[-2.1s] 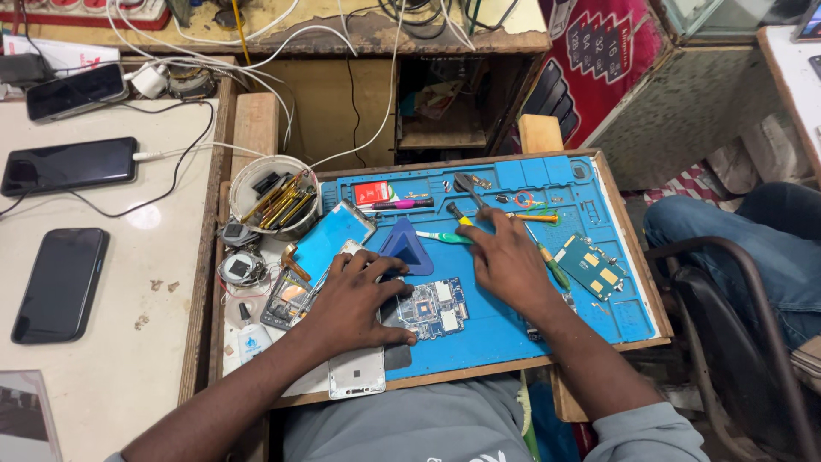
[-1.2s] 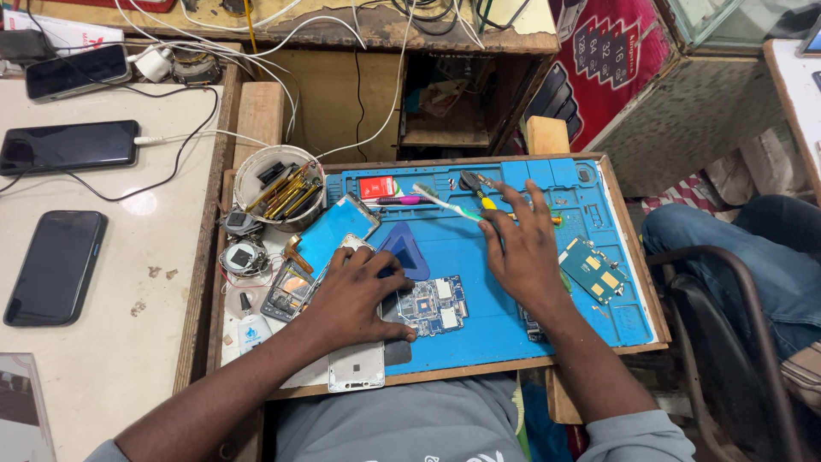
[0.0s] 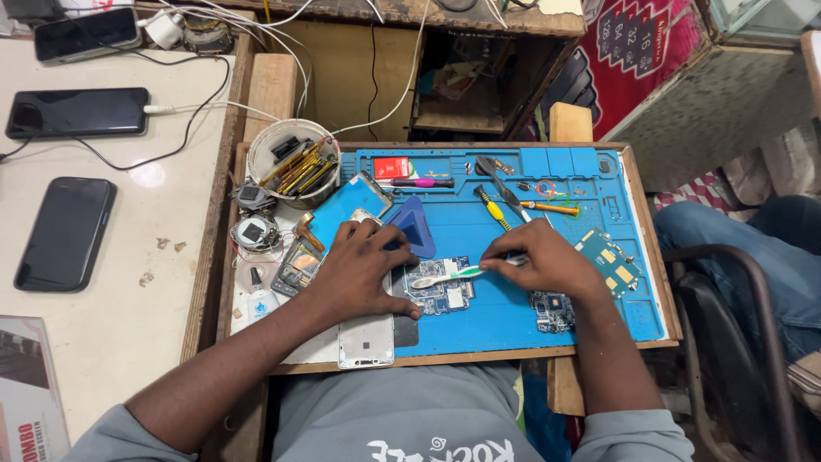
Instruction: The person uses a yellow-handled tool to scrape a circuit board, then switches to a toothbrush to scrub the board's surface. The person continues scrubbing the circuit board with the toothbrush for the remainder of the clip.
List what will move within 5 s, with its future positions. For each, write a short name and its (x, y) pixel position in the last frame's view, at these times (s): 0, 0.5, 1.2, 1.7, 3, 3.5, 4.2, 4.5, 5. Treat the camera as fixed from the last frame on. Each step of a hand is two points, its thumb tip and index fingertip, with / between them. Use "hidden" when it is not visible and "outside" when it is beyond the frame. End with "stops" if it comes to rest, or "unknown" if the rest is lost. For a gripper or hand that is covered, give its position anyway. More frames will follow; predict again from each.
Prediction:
green and white toothbrush: (464, 273) (471, 269) (485, 284) (475, 275) (449, 246) (451, 259) (452, 262) (448, 249) (453, 261)
dark blue triangular pry tool: (412, 230) (412, 230) (412, 230) (412, 230) (403, 216) stops
left hand: (418, 323)/(411, 264) (419, 322)/(413, 267) (417, 327)/(410, 272) (418, 328)/(414, 269) (422, 335)/(405, 246) stops
right hand: (496, 265)/(496, 257) (492, 262)/(490, 257) (506, 266)/(506, 258) (500, 256)/(502, 250) (482, 254)/(469, 240) (489, 266)/(464, 253) (489, 266)/(461, 255) (487, 261)/(461, 247) (493, 269)/(466, 254)

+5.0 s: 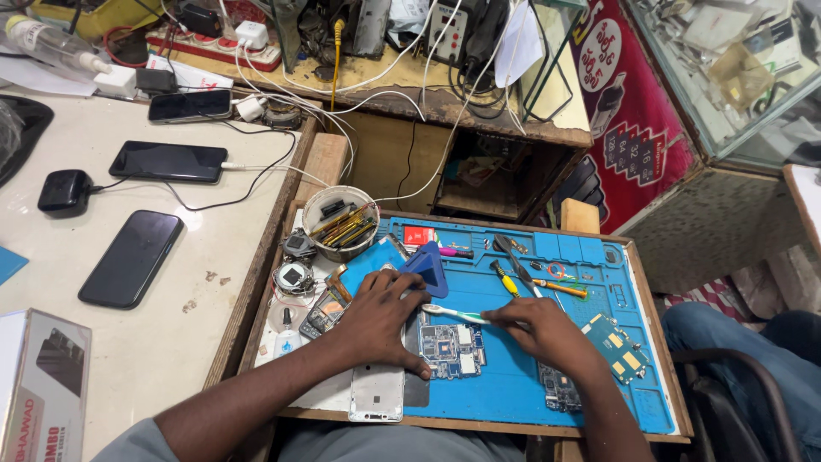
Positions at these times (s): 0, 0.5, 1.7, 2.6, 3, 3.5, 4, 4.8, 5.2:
green and white toothbrush: (468, 317) (454, 319) (495, 309) (489, 306) (494, 305) (488, 310) (469, 335) (489, 322) (472, 334)
left hand: (426, 377)/(423, 295) (416, 371)/(413, 297) (417, 363)/(421, 300) (425, 359)/(422, 297) (426, 358)/(423, 296) (424, 362)/(421, 300) (422, 365)/(419, 304) stops
right hand: (505, 329)/(480, 312) (489, 328)/(468, 317) (528, 315)/(517, 307) (525, 313)/(517, 303) (521, 314)/(511, 304) (515, 317)/(505, 307) (510, 326)/(500, 320) (515, 319)/(507, 312) (488, 326)/(504, 317)

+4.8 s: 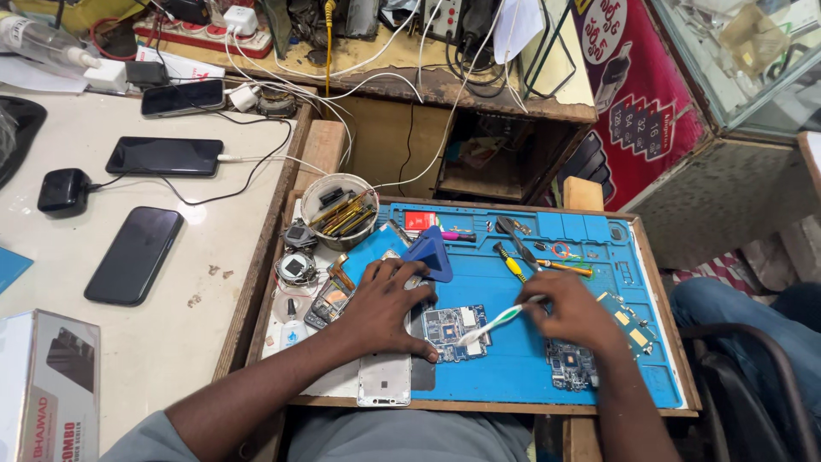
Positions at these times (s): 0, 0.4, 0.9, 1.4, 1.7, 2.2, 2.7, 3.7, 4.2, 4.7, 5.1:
green and white toothbrush: (503, 317) (486, 330) (492, 308) (469, 325) (470, 326) (486, 314) (471, 328) (473, 327) (489, 312) (479, 322) (489, 314)
right hand: (529, 313)/(520, 306) (501, 321)/(518, 311) (496, 312)/(512, 303) (484, 320)/(498, 310) (485, 322)/(499, 313) (490, 317)/(505, 306) (485, 323)/(497, 313) (485, 323)/(498, 312) (491, 315)/(507, 305) stops

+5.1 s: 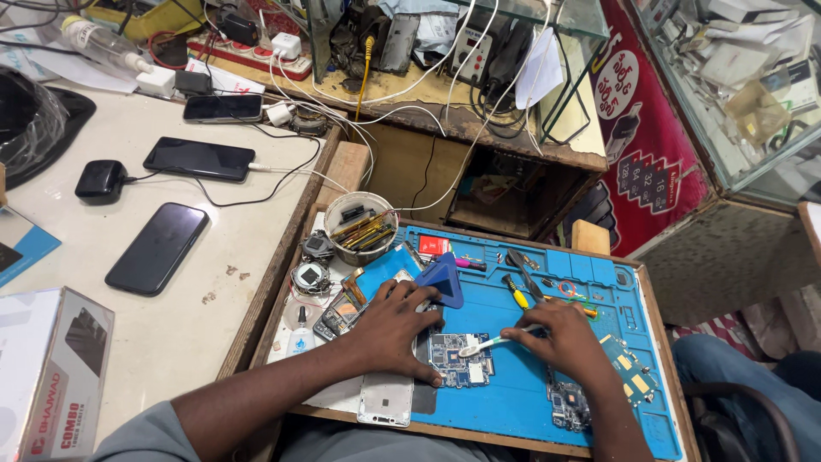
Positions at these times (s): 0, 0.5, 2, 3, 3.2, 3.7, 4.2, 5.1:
green and white toothbrush: (495, 341) (477, 352) (488, 352) (477, 348) (487, 340) (484, 338) (472, 339) (477, 351)
left hand: (435, 387)/(434, 324) (437, 389)/(436, 325) (394, 449)/(416, 452) (442, 383)/(434, 342) (443, 380)/(436, 343) (442, 375)/(433, 343) (442, 370)/(435, 341) (439, 387)/(436, 340)

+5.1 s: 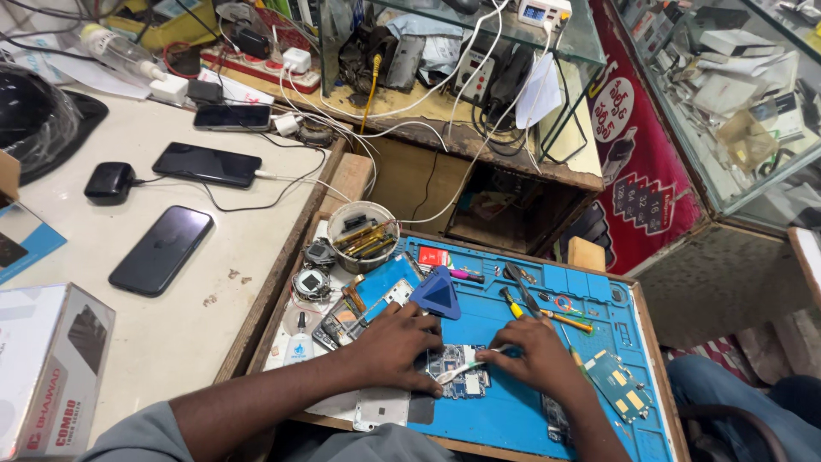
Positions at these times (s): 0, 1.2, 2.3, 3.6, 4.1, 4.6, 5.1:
green and white toothbrush: (476, 363) (479, 366) (494, 356) (476, 349) (472, 352) (485, 351) (472, 353)

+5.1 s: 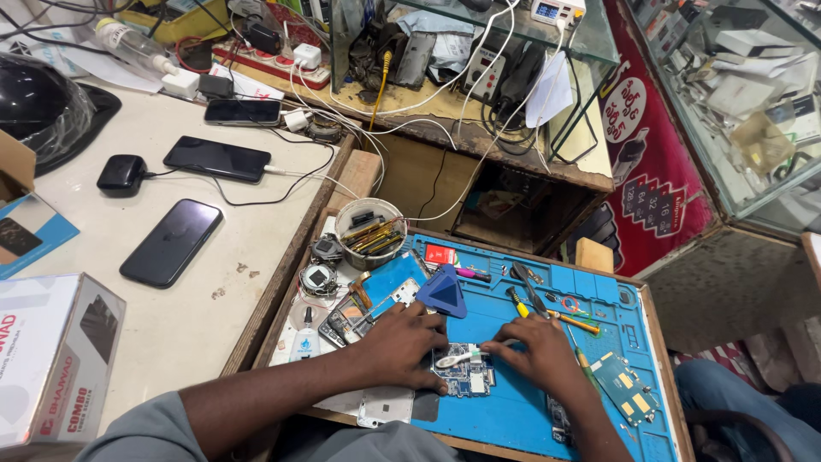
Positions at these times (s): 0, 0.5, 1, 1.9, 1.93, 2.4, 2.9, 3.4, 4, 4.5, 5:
green and white toothbrush: (477, 354) (480, 344) (490, 348) (491, 342) (490, 341) (483, 340) (480, 354) (490, 344) (482, 357) (486, 345) (479, 350)

